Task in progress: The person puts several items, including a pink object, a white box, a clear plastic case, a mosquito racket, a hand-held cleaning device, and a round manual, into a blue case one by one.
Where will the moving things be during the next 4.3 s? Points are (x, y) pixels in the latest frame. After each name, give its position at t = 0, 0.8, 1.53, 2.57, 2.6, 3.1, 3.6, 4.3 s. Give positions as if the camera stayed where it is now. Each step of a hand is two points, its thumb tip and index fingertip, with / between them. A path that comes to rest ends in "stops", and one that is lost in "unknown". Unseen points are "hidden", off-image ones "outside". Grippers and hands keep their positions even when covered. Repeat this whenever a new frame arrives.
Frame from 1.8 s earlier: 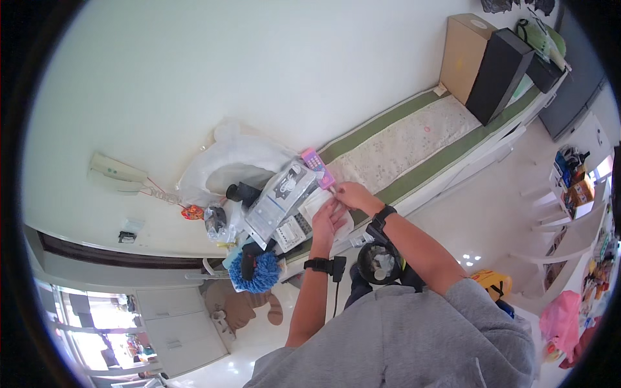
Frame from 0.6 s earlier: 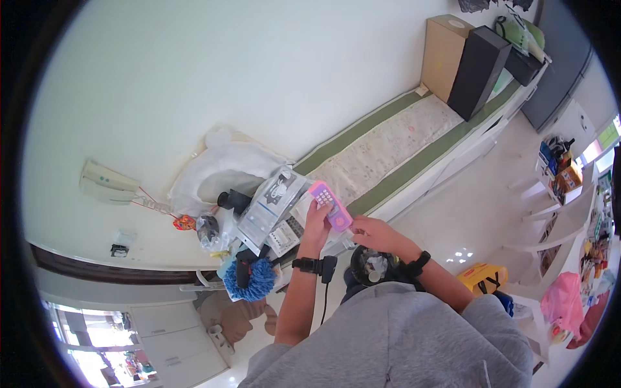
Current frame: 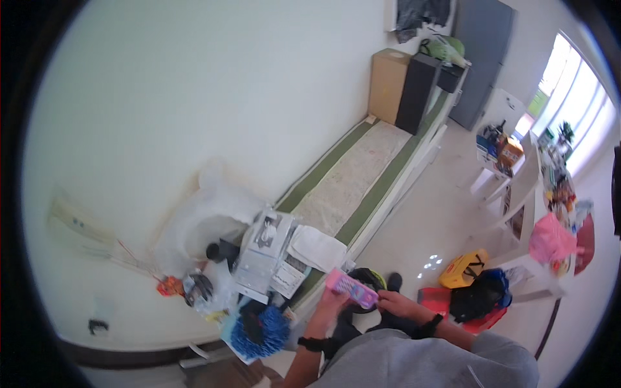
pink toy phone: (352, 289) (438, 371) outside outside outside (498, 380) (490, 376) (490, 375)
left hand: (347, 292)/(346, 280) (432, 351)/(432, 352) outside/(485, 385) (500, 386)/(503, 384) (499, 386)/(503, 384) (492, 372)/(496, 370) (483, 371)/(487, 371) (480, 374)/(489, 370)
right hand: (378, 301)/(377, 303) (446, 378)/(440, 377) outside outside outside (496, 387)/outside (488, 382)/(484, 385) (482, 381)/(480, 381)

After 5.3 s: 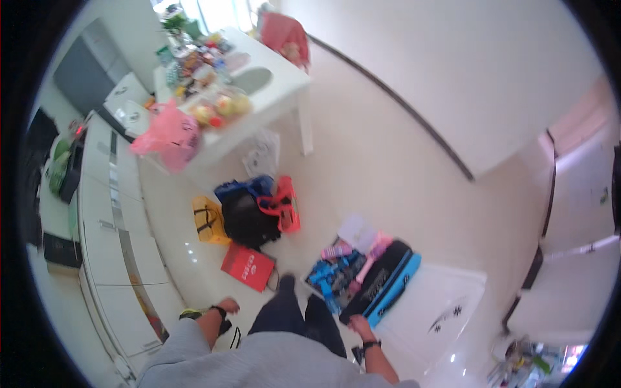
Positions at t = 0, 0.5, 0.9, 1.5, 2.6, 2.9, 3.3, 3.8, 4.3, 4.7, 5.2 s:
folded white cloth pack: hidden (127, 372) (127, 372) (127, 372) (127, 372) (127, 372) (127, 372) (126, 369) (137, 362) (141, 368) (156, 356)
left hand: (237, 311)/(240, 311) (240, 324)/(244, 322) (227, 355)/(228, 350) outside outside outside outside (149, 380)/(147, 378) (141, 371)/(139, 370) (141, 374)/(142, 369) (150, 358)/(149, 352)
right hand: (350, 316)/(348, 319) (340, 326)/(341, 330) (304, 298)/(308, 297) (213, 336)/(209, 335) unknown

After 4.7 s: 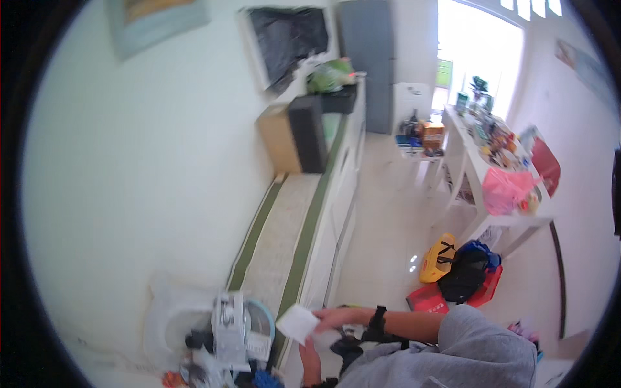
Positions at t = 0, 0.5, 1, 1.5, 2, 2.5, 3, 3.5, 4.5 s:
folded white cloth pack: (302, 326) (367, 332) (427, 340) (460, 360) (502, 375) (510, 379) (506, 359) (502, 356) (519, 347)
left hand: (309, 337)/(309, 329) (362, 331)/(354, 323) (427, 350)/(424, 337) (465, 371)/(473, 355) (510, 374)/(516, 363) (512, 374)/(514, 370) (509, 354)/(508, 353) (501, 353)/(500, 351) (513, 345)/(512, 341)
right hand: (315, 331)/(307, 325) (389, 335)/(380, 332) (432, 358)/(427, 346) (463, 371)/(458, 360) outside/(490, 387) outside (507, 368)/(505, 371) (506, 364)/(505, 366) (517, 356)/(523, 357)

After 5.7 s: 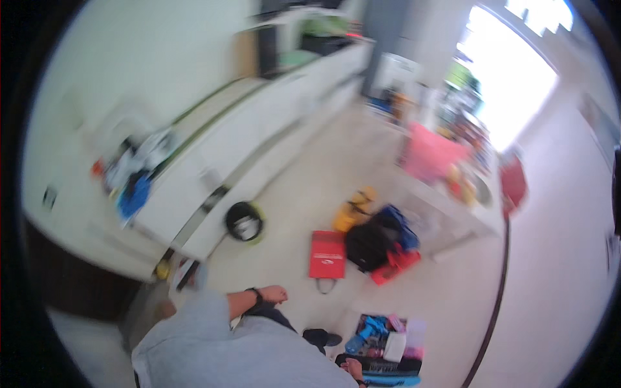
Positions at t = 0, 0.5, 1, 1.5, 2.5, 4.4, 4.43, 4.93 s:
small white printed box: hidden (151, 162) (151, 162) (151, 162) (158, 164) (321, 305) (325, 306) (365, 335)
left hand: (285, 298)/(285, 300) (214, 278)/(215, 282) (201, 274)/(204, 278) (177, 208)/(177, 206) (160, 174)/(159, 169) (328, 293)/(333, 295) (332, 296)/(336, 298) (369, 324)/(368, 325)
right hand: (348, 360)/(345, 360) (313, 302)/(313, 303) (294, 260)/(294, 262) (264, 222)/(265, 221) (168, 159)/(174, 163) (304, 314)/(317, 312) (307, 316)/(319, 315) (353, 338)/(354, 338)

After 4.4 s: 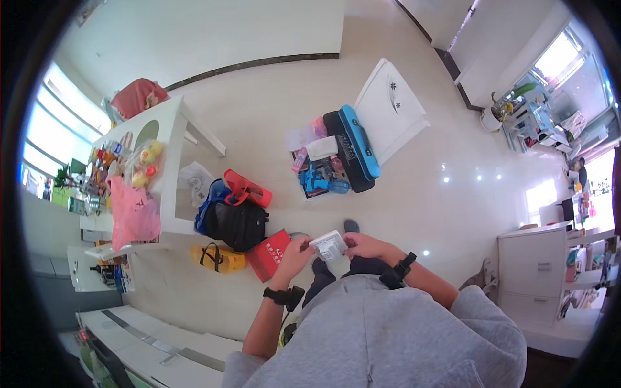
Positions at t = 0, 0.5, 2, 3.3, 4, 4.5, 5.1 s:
small white printed box: (329, 248) (332, 190) (334, 162) stops
left hand: (315, 248)/(315, 242) (320, 191)/(322, 191) (326, 170)/(319, 168) (324, 283)/(325, 281) (369, 350)/(368, 346) (365, 385)/(363, 382) outside
right hand: (347, 255)/(338, 245) (340, 198)/(340, 196) (342, 174)/(342, 172) (370, 188)/(372, 191) (312, 270)/(315, 270) (292, 298)/(292, 299) outside

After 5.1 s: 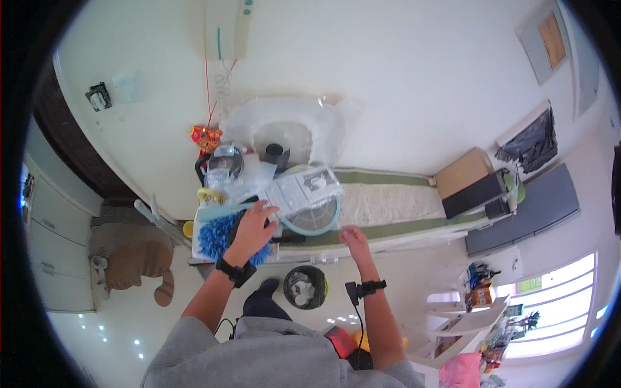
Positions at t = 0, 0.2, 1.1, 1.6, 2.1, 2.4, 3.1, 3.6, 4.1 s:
long clear plastic package: (302, 191) (306, 189) (338, 197) (384, 289) outside outside outside outside outside
left hand: (276, 223)/(277, 208) (277, 215)/(274, 194) (302, 209)/(308, 193) (352, 264)/(356, 241) outside/(380, 375) outside outside outside outside
right hand: (346, 233)/(344, 228) (339, 194)/(348, 184) (367, 217)/(369, 208) (393, 328)/(401, 319) outside outside outside outside outside

